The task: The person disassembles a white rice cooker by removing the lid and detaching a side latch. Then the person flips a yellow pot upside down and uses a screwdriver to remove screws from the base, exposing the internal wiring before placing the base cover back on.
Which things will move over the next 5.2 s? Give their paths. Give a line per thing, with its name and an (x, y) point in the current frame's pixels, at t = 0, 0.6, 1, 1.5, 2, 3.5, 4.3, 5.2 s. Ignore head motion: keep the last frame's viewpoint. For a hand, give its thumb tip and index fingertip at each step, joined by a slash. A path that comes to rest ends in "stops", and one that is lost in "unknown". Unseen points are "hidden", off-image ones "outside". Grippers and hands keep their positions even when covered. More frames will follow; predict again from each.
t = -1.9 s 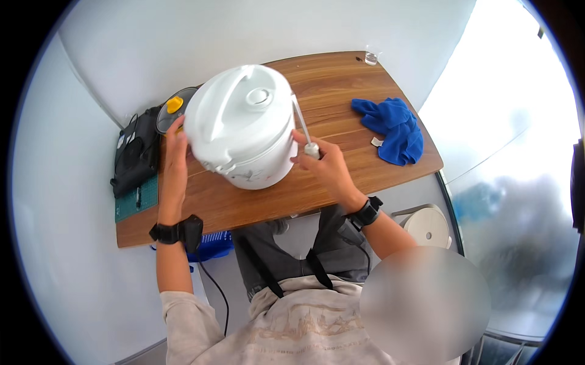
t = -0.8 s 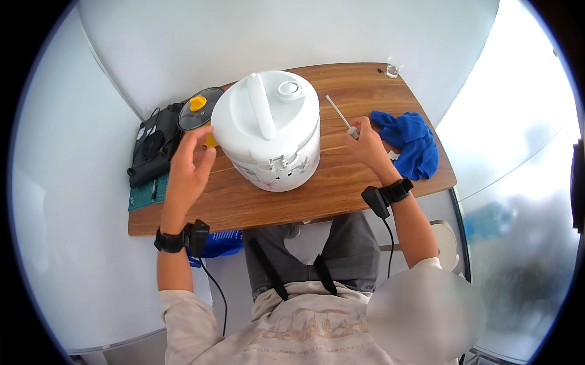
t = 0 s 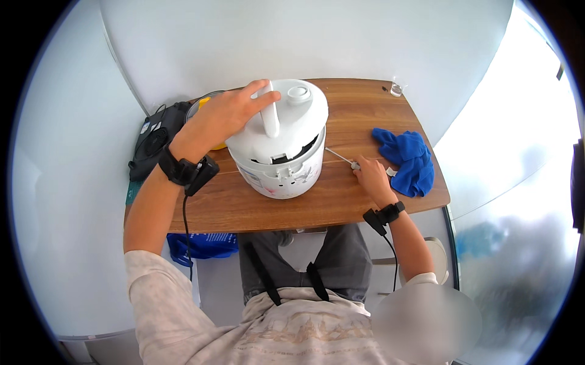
white rice cooker lid: (277, 117) (262, 97) (237, 92) (229, 99) (240, 97) (279, 124) stops
white plastic latch cover: hidden (268, 148) (268, 148) (271, 148) (310, 119) (354, 154) (330, 166) (288, 179)
left hand: (248, 109)/(272, 97) (229, 99)/(249, 76) (208, 95)/(221, 72) (200, 102)/(210, 78) (209, 99)/(225, 72) (250, 120)/(277, 104) (252, 121)/(282, 105) (263, 115)/(278, 97)
right hand: (356, 173)/(358, 165) (357, 144)/(359, 134) (296, 145)/(282, 149) (286, 140)/(285, 142) (327, 116)/(329, 104) (361, 156)/(362, 134) (335, 176)/(344, 148) (268, 189)/(307, 156)

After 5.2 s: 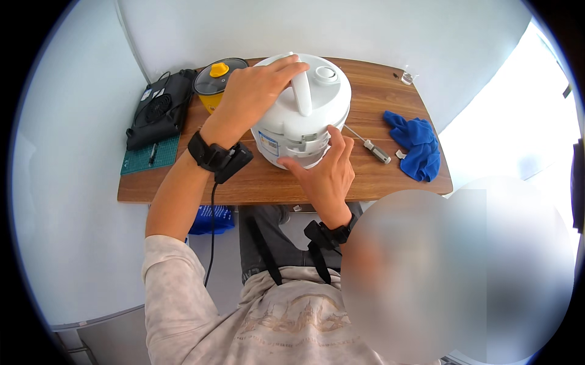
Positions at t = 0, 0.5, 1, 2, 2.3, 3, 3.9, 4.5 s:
left hand: (286, 81)/(305, 64) (286, 80)/(304, 63) (286, 80)/(304, 63) (283, 81)/(302, 65) (281, 80)/(303, 62) (284, 80)/(304, 64) (293, 147)/(317, 117) (289, 141)/(315, 116)
right hand: (285, 158)/(331, 126) (294, 152)/(324, 136) (302, 150)/(325, 135) (298, 153)/(317, 130) (299, 150)/(318, 129) (310, 146)/(321, 126) (319, 146)/(331, 134) (322, 155)/(331, 148)

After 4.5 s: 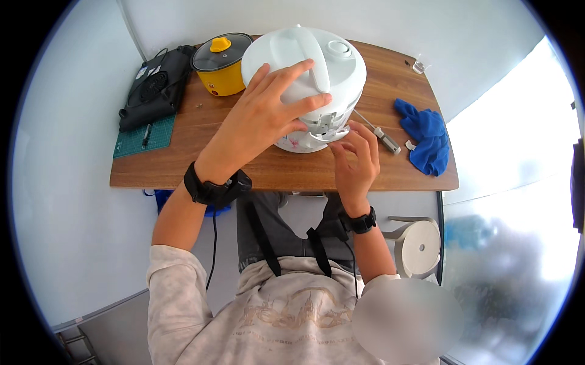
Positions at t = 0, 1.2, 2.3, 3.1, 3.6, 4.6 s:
white plastic latch cover: (329, 136) (355, 147) (326, 124) (322, 127) (320, 125) (316, 125)
left hand: (296, 125)/(329, 98) (306, 121)/(320, 85) (316, 124)/(319, 85) (312, 125)/(327, 93) (309, 126)/(327, 93) (306, 119)/(301, 76)
right hand: (331, 141)/(342, 134) (342, 145)/(341, 125) (329, 132)/(341, 113) (327, 127)/(338, 114) (323, 130)/(334, 112) (324, 132)/(330, 113)

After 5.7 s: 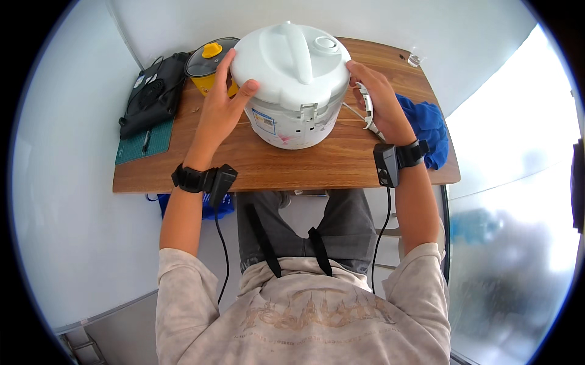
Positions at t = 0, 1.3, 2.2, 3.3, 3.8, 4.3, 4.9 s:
white rice cooker body: (291, 123) (291, 125) (281, 116) stops
white plastic latch cover: (366, 105) (360, 107) (312, 128) (308, 122) stops
left hand: (258, 84)/(233, 53) (260, 82)/(238, 53) (300, 140)/(293, 122) (295, 128)/(281, 121) (296, 129)/(282, 120) (296, 128)/(276, 115) (295, 129)/(276, 118)
right hand: (352, 63)/(339, 67) (367, 66)/(355, 71) (329, 121)/(333, 114) (320, 120)/(331, 107) (320, 122)/(331, 107) (319, 121)/(332, 106) (319, 122)/(327, 109)

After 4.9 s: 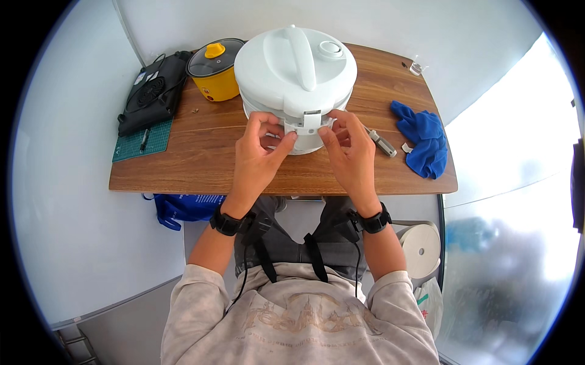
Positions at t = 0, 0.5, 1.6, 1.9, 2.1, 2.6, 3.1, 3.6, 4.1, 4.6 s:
left hand: (295, 136)/(276, 124) (295, 138)/(280, 134) (293, 137)/(281, 129) (295, 136)/(284, 123) (294, 138)/(285, 120) (293, 136)/(283, 117) (290, 133)/(286, 116) (288, 131)/(288, 119) stops

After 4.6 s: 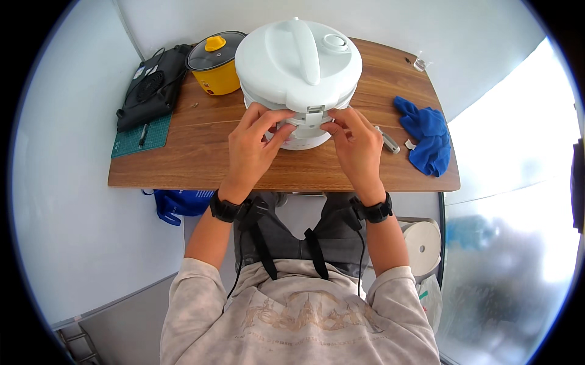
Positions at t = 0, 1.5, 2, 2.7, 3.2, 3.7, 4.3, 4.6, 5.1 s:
white rice cooker body: (292, 133) (292, 133) (288, 123) (306, 109) (313, 87) (312, 60) (311, 40) stops
white rice cooker lid: (299, 59) (299, 59) (299, 59) (312, 51) (320, 37) (316, 19) (314, 5) stops
white plastic latch cover: (310, 122) (315, 119) (321, 117) (354, 105) (368, 70) (359, 46) (356, 28) stops
left hand: (291, 128)/(291, 114) (300, 132)/(294, 109) (242, 88)/(245, 89) (258, 82)/(258, 79) (286, 96)/(272, 76) (294, 78)/(275, 57) (303, 62)/(283, 42) (301, 63)/(282, 44) (265, 71)/(264, 59)
right hand: (325, 124)/(331, 115) (318, 135)/(339, 106) (300, 134)/(335, 113) (336, 107)/(363, 97) (360, 74)/(371, 70) (353, 53)/(363, 46) (346, 34)/(359, 27) (346, 33)/(360, 27) (360, 66)/(362, 58)

